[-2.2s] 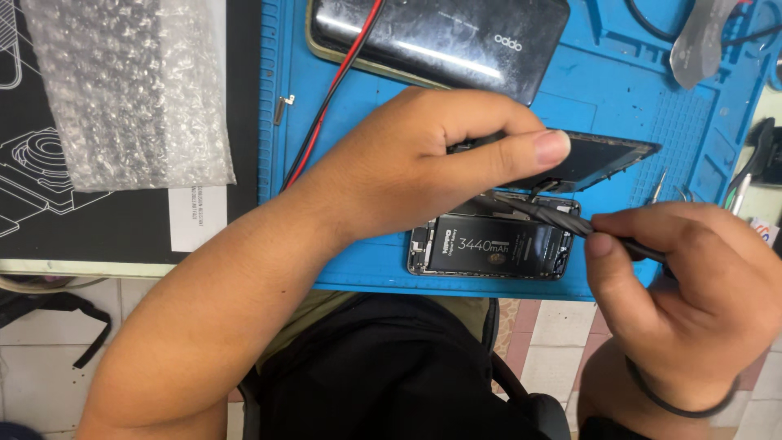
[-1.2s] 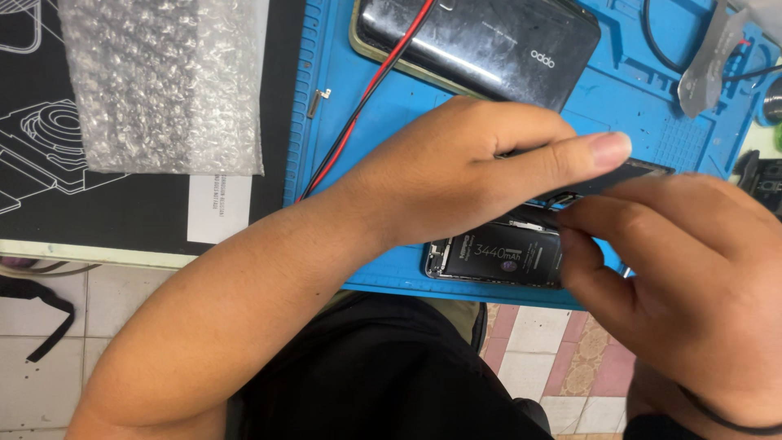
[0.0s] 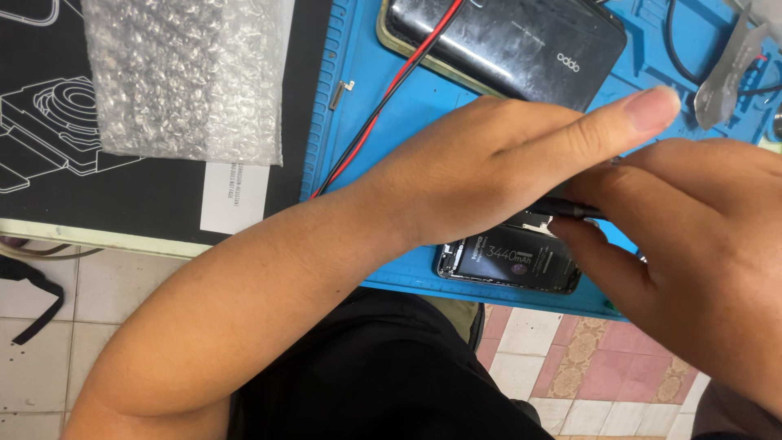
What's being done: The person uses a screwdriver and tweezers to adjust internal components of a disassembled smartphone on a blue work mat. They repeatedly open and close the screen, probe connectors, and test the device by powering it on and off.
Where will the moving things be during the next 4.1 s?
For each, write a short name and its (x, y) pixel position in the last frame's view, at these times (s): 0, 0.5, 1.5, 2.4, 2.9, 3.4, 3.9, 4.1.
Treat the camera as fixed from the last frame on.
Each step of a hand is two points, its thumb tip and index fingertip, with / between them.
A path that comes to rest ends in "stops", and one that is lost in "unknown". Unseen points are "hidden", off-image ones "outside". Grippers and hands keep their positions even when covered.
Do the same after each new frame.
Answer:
opened smartphone with hinged screen: (513, 248) (511, 248) (539, 233) (527, 225) stops
gray spiral-grip screwdriver with dark end: (568, 209) (567, 209) (615, 213) (616, 289) (607, 279) (598, 277) (590, 278) (583, 275)
left hand: (665, 113)/(587, 225) (664, 119)/(574, 229) (675, 120)/(566, 219) (507, 176)/(522, 132) (504, 171)/(515, 130) (499, 175)/(511, 132) stops
right hand: (558, 222)/(560, 184) (556, 225)/(565, 185) (619, 282)/(635, 215) (613, 295)/(642, 308) (601, 288)/(635, 299) (596, 291)/(623, 298) (587, 290)/(600, 305) (586, 288)/(596, 300)

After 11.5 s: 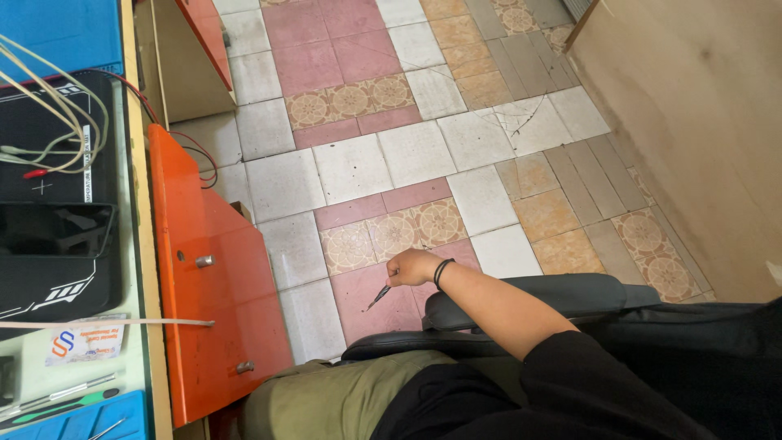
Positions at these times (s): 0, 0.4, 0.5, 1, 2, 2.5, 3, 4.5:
gray spiral-grip screwdriver with dark end: (380, 295) (381, 296) (385, 289) (253, 251) (52, 272) (52, 272) hidden hidden
right hand: (381, 287)/(389, 281) (385, 286)/(392, 280) (388, 281)/(392, 273) (275, 240)/(281, 239) (107, 256)/(126, 248) outside outside outside

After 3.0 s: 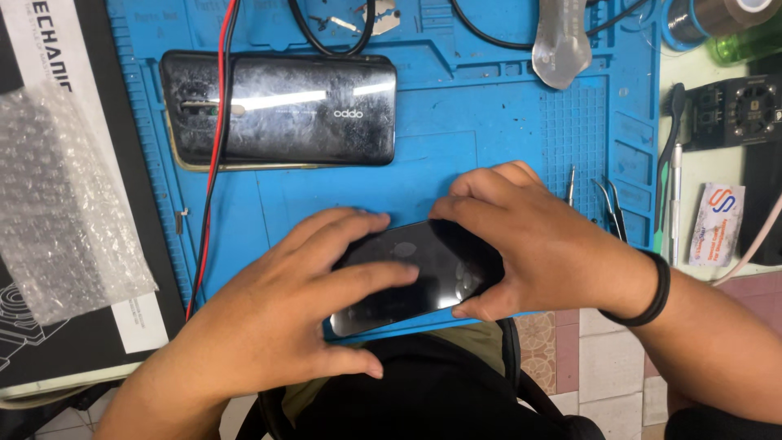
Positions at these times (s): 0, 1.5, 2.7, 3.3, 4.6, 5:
left hand: (377, 377)/(409, 273) (368, 341)/(397, 226) (365, 337)/(388, 226) (365, 337)/(328, 233) (367, 335)/(326, 243) (367, 337)/(324, 242)
right hand: (465, 318)/(434, 216) (454, 326)/(455, 222) (455, 336)/(505, 283) (464, 309)/(502, 271) (441, 334)/(479, 239) (475, 320)/(463, 226)

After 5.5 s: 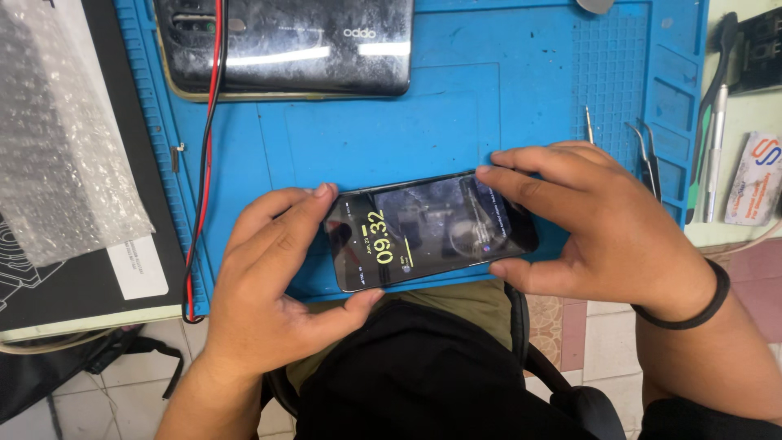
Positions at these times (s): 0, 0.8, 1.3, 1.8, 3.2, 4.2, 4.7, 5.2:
opened smartphone with hinged screen: (430, 230) (421, 227) (419, 224) (406, 227) (400, 226) (404, 227) (412, 218) (388, 215)
left hand: (372, 292)/(327, 184) (363, 286)/(336, 205) (356, 257)/(383, 209) (346, 268)/(361, 217) (342, 233)/(345, 195) (344, 228)/(349, 194) (328, 218)/(333, 207) (311, 198)/(313, 170)
right hand: (499, 272)/(488, 177) (483, 268)/(473, 179) (519, 207)/(512, 138) (574, 97)/(561, 77) (592, 86)/(588, 56) (660, 80)/(670, 41) (658, 211)/(668, 193) (652, 202)/(662, 187)

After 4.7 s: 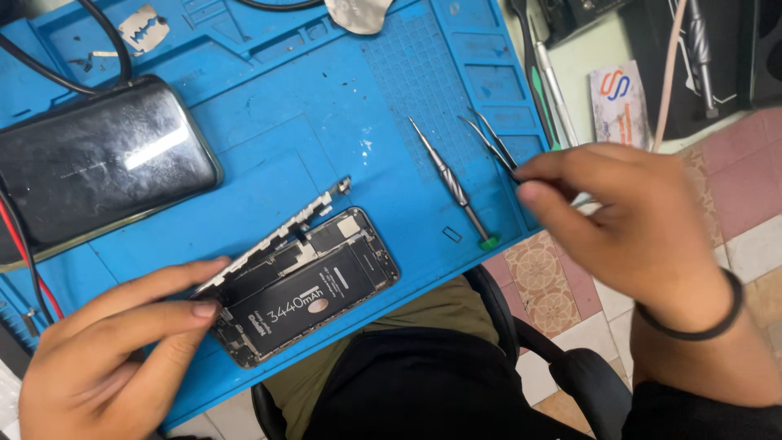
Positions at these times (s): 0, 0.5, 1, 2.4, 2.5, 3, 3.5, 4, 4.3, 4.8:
opened smartphone with hinged screen: (299, 281) (287, 280) (293, 280) (304, 283) (305, 282) (300, 279) (291, 281) (266, 266) stops
gray spiral-grip screwdriver with green cap: (452, 185) (452, 185) (452, 185) (437, 68) (440, 69) (455, 197) (416, 229) (438, 217) stops
left hand: (206, 319)/(204, 308) (193, 300)/(185, 272) (202, 306)/(190, 280) (229, 306)/(235, 299) (236, 305)/(237, 296) (265, 296)/(253, 276) (276, 299)/(265, 272) (280, 306)/(271, 280) (283, 306)/(274, 279) (279, 305)/(269, 285)
right hand: (523, 190)/(525, 171) (514, 184)/(517, 167) (499, 211)/(509, 185) (496, 79)/(476, 69) (491, 76)/(478, 61) (491, 196)/(471, 169) (434, 227)/(415, 218) (461, 210)/(439, 199) stops

